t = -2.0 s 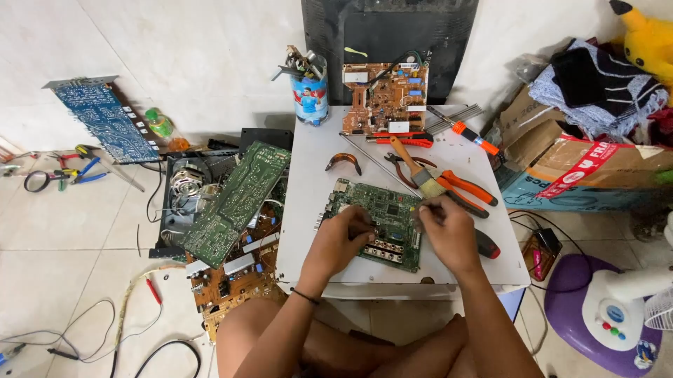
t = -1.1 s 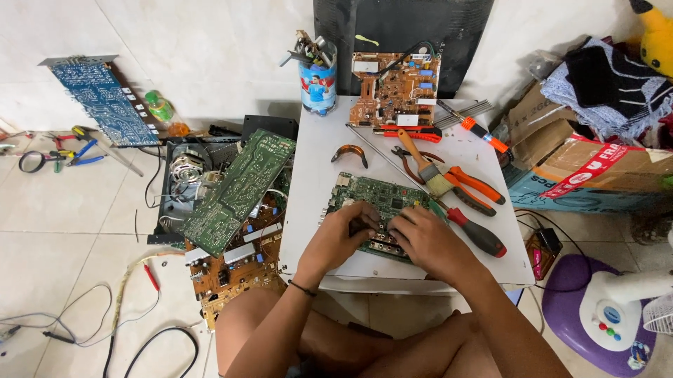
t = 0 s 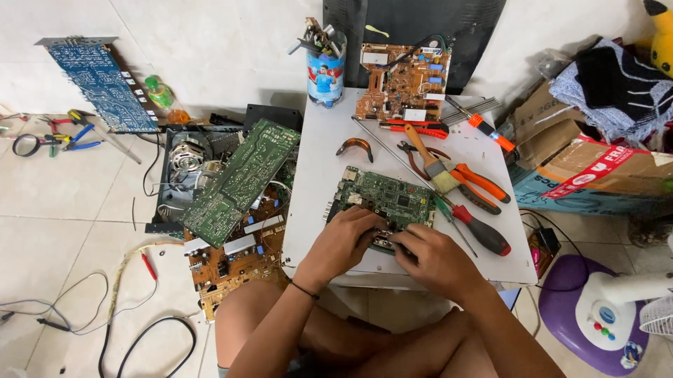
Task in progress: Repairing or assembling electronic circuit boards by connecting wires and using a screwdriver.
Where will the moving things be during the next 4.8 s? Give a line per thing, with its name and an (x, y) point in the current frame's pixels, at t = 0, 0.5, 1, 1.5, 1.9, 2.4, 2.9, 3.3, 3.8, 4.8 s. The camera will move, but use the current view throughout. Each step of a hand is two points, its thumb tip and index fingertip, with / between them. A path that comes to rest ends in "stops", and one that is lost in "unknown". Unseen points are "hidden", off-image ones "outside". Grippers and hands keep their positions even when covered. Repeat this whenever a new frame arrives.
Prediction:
left hand: (375, 231)/(384, 228) (374, 238)/(383, 232) (373, 239)/(384, 234) (373, 233)/(387, 230) (375, 235)/(382, 233) (394, 237)/(385, 234) (389, 239)/(392, 234) (388, 237)/(393, 235) (384, 238)/(399, 235) (392, 238)/(401, 237)
right hand: (395, 246)/(398, 247) (406, 248)/(405, 247) (407, 231)/(406, 228) (402, 230)/(403, 222) (400, 227)/(400, 219) (400, 227)/(405, 224) (411, 228)/(407, 225) (417, 251)/(412, 246) (423, 252)/(420, 253) (428, 246)/(422, 242)

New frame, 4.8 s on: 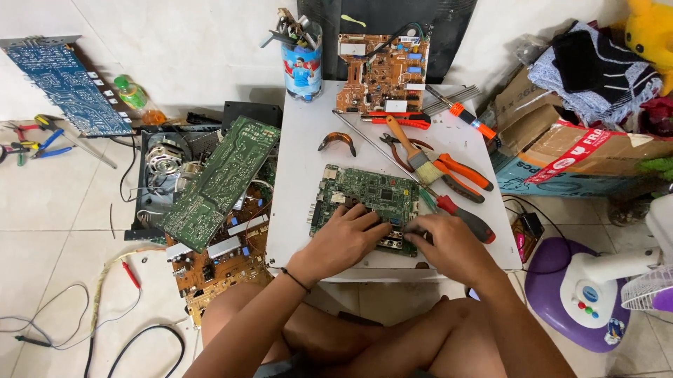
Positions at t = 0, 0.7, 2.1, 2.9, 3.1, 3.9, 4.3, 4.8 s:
left hand: (376, 231)/(386, 229) (374, 234)/(384, 227) (373, 238)/(378, 230) (380, 226)/(379, 192) (382, 222)/(382, 192) (384, 223)/(385, 199) (384, 229)/(389, 214) (380, 227)/(384, 213)
right hand: (412, 236)/(407, 233) (412, 234)/(406, 234) (402, 211)/(401, 211) (378, 209)/(392, 200) (387, 210)/(396, 201) (400, 228)/(392, 218) stops

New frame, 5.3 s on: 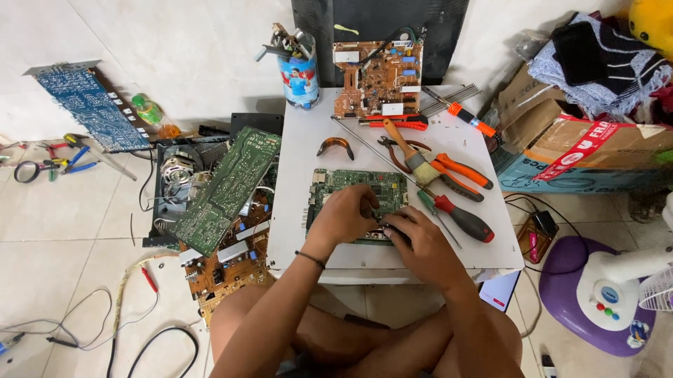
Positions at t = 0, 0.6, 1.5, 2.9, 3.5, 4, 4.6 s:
small black connector block: hidden hidden hidden (369, 225) (356, 226) stops
right hand: (389, 229)/(379, 218) (387, 229)/(380, 222) (381, 231)/(370, 225) (386, 231)/(385, 219) (383, 235)/(376, 227) (382, 237)/(379, 232) (386, 237)/(383, 230)

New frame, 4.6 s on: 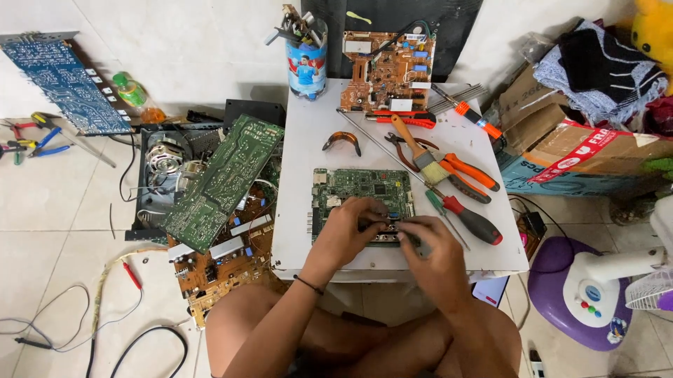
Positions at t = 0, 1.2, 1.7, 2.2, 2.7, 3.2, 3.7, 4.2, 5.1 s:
small green-handled screwdriver: (443, 212) (441, 209) (452, 205) (425, 218) (412, 223) (410, 224) (413, 227) (410, 223) (400, 221)
right hand: (401, 232)/(397, 225) (450, 220)/(453, 212) (444, 215)/(439, 211) (411, 221)/(416, 219) (403, 225)/(407, 221) (402, 228)/(407, 225) (404, 226)/(407, 224) (403, 227)/(408, 222) (396, 226)/(400, 225)

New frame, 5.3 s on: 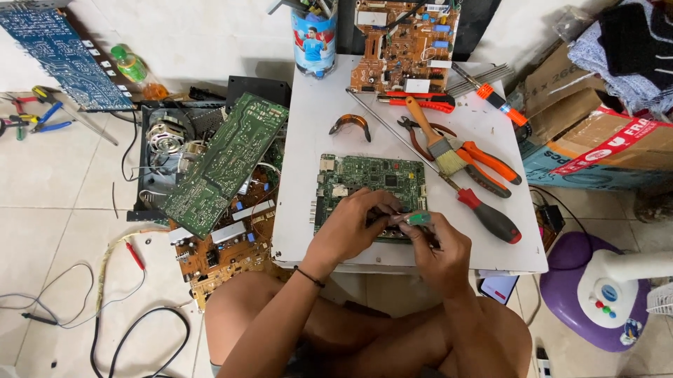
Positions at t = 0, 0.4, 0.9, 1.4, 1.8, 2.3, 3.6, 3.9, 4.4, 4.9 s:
small green-handled screwdriver: (410, 218) (413, 211) (418, 214) (418, 212) (409, 219) (440, 202) (400, 206) (408, 202) (409, 200) (404, 196)
left hand: (388, 219)/(398, 206) (389, 216)/(398, 205) (390, 220)/(397, 206) (388, 221)/(397, 207) (390, 218)/(397, 206) (378, 210)/(387, 200) (367, 227)/(375, 209) stops
right hand: (403, 222)/(409, 221) (403, 220)/(405, 218) (409, 219)/(410, 219) (407, 219)/(407, 218) (402, 220)/(402, 220) (422, 211)/(428, 205) (390, 216)/(395, 207) (392, 208)/(402, 208) (394, 208)/(405, 210) (389, 206)/(403, 203)

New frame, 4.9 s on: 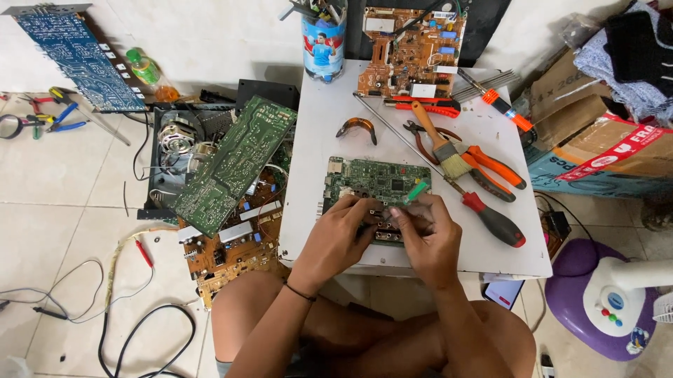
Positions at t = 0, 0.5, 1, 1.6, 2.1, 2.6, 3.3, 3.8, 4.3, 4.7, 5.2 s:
small green-handled screwdriver: (409, 198) (411, 197) (413, 195) (407, 209) (411, 207) (409, 211) (399, 213) (408, 210) (403, 213) (421, 208) (423, 206)
right hand: (394, 208)/(408, 205) (397, 208)/(409, 202) (397, 208)/(407, 200) (391, 215)/(403, 218) (394, 214)/(406, 219) (396, 217)/(406, 218) (391, 219)/(398, 214) (394, 216)/(403, 218) (392, 219)/(401, 218) (401, 212)/(407, 209) (407, 212)/(416, 214)

